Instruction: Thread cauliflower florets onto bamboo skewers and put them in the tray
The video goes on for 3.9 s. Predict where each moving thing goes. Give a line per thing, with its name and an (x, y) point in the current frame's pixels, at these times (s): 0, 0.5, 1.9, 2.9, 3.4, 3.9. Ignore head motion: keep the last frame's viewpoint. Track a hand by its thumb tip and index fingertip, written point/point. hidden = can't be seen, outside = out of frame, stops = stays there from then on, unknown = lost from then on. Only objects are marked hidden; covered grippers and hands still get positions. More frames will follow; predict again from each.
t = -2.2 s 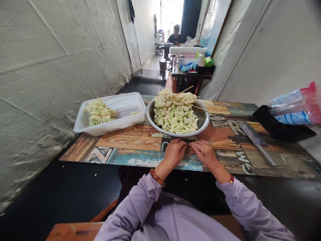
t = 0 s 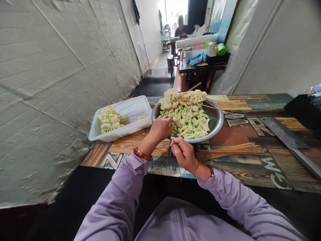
thin bamboo skewer: (177, 158) (179, 157) (177, 161) (176, 162) (175, 162) (178, 167)
left hand: (173, 126)/(174, 125) (173, 129)/(173, 127) (149, 146)/(151, 146) (151, 147)/(153, 147) (151, 146)/(153, 147) (153, 147)/(154, 150)
right hand: (174, 147)/(171, 148) (175, 146)/(171, 148) (165, 154)/(158, 151) (163, 155)/(154, 150) stops

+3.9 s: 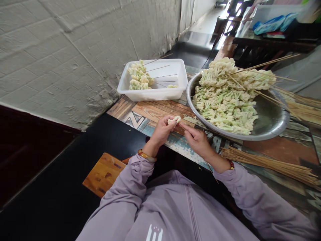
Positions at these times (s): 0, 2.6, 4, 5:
pale cauliflower floret: (174, 120) (182, 122) (191, 119) (188, 120)
left hand: (179, 120)/(176, 123) (180, 122)/(178, 123) (187, 118)/(186, 122) (209, 112)/(215, 107)
right hand: (186, 132)/(177, 123) (184, 127)/(182, 128) (189, 124)/(187, 131) (189, 124)/(184, 129)

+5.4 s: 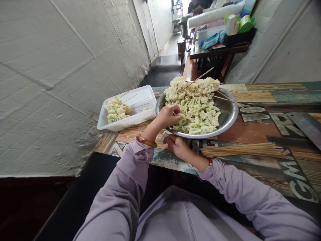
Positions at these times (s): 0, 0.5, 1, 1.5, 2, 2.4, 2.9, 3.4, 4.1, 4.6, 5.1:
thin bamboo skewer: (185, 157) (179, 158) (177, 154) (176, 153) stops
green-stemmed cauliflower floret: (179, 114) (144, 127) (153, 132) (153, 132) (152, 132) (152, 133) (151, 132) (151, 133) stops
left hand: (181, 117)/(180, 115) (148, 126)/(146, 121) (153, 132)/(152, 128) (153, 134)/(151, 129) (153, 134)/(151, 130) (152, 135)/(151, 131) (152, 134)/(150, 130) (152, 134)/(151, 130) (153, 135)/(152, 131) (153, 135)/(151, 131) (156, 135)/(153, 132)

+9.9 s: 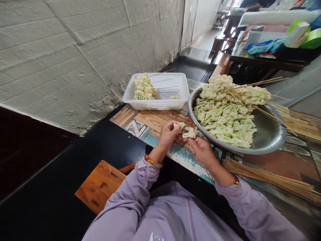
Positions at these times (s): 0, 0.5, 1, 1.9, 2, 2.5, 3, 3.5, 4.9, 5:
left hand: (182, 125)/(180, 126) (185, 127)/(182, 128) (183, 127)/(182, 129) (182, 127)/(181, 128) (182, 127)/(181, 128) (185, 129)/(183, 130) (186, 129)/(186, 129) (185, 123)/(182, 127) (229, 125)/(230, 124) (231, 129)/(232, 130)

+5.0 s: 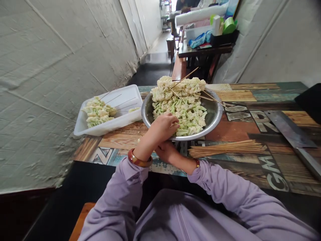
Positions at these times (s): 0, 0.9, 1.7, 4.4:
green-stemmed cauliflower floret: hidden (147, 141) (146, 142) (145, 148)
small cauliflower floret: hidden (145, 123) (128, 128) (135, 137)
left hand: (179, 126)/(180, 126) (140, 124)/(136, 124) (127, 133)/(124, 134) (136, 143)/(133, 135)
right hand: (153, 146)/(153, 150) (152, 147)/(149, 151) (151, 149)/(150, 154) (152, 152)/(150, 157)

